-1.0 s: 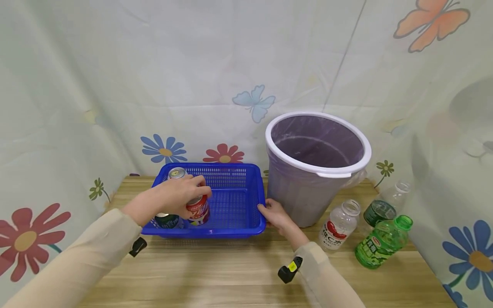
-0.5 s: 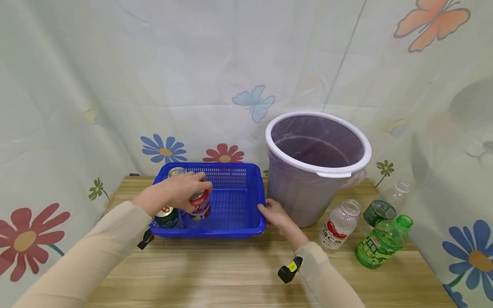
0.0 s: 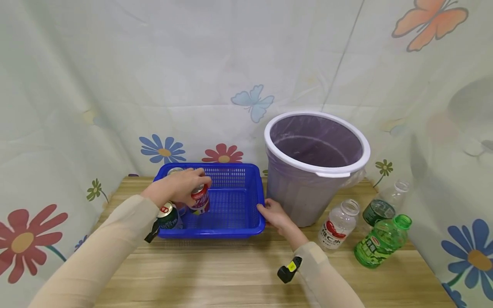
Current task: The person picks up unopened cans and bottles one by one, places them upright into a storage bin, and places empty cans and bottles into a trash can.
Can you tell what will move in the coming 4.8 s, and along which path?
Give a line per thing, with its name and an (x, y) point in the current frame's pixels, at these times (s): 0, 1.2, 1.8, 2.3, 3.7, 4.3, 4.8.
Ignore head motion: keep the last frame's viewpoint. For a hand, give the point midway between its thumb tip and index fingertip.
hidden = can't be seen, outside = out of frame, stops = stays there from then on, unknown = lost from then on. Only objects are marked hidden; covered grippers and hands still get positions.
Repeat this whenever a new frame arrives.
red drink can: (199, 198) (199, 194) (199, 193) (199, 189) (200, 186) stops
left hand: (208, 196) (210, 189) (211, 188) (208, 186) (210, 181) stops

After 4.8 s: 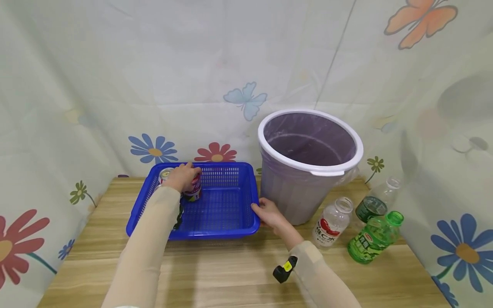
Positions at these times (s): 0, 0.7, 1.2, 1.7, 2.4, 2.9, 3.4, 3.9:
left hand: (203, 178) (204, 178) (204, 176) (209, 174) (227, 164) (239, 159) (252, 147) (257, 137)
right hand: (255, 204) (256, 205) (258, 206) (261, 210) (268, 216) (277, 218) (294, 218) (321, 211)

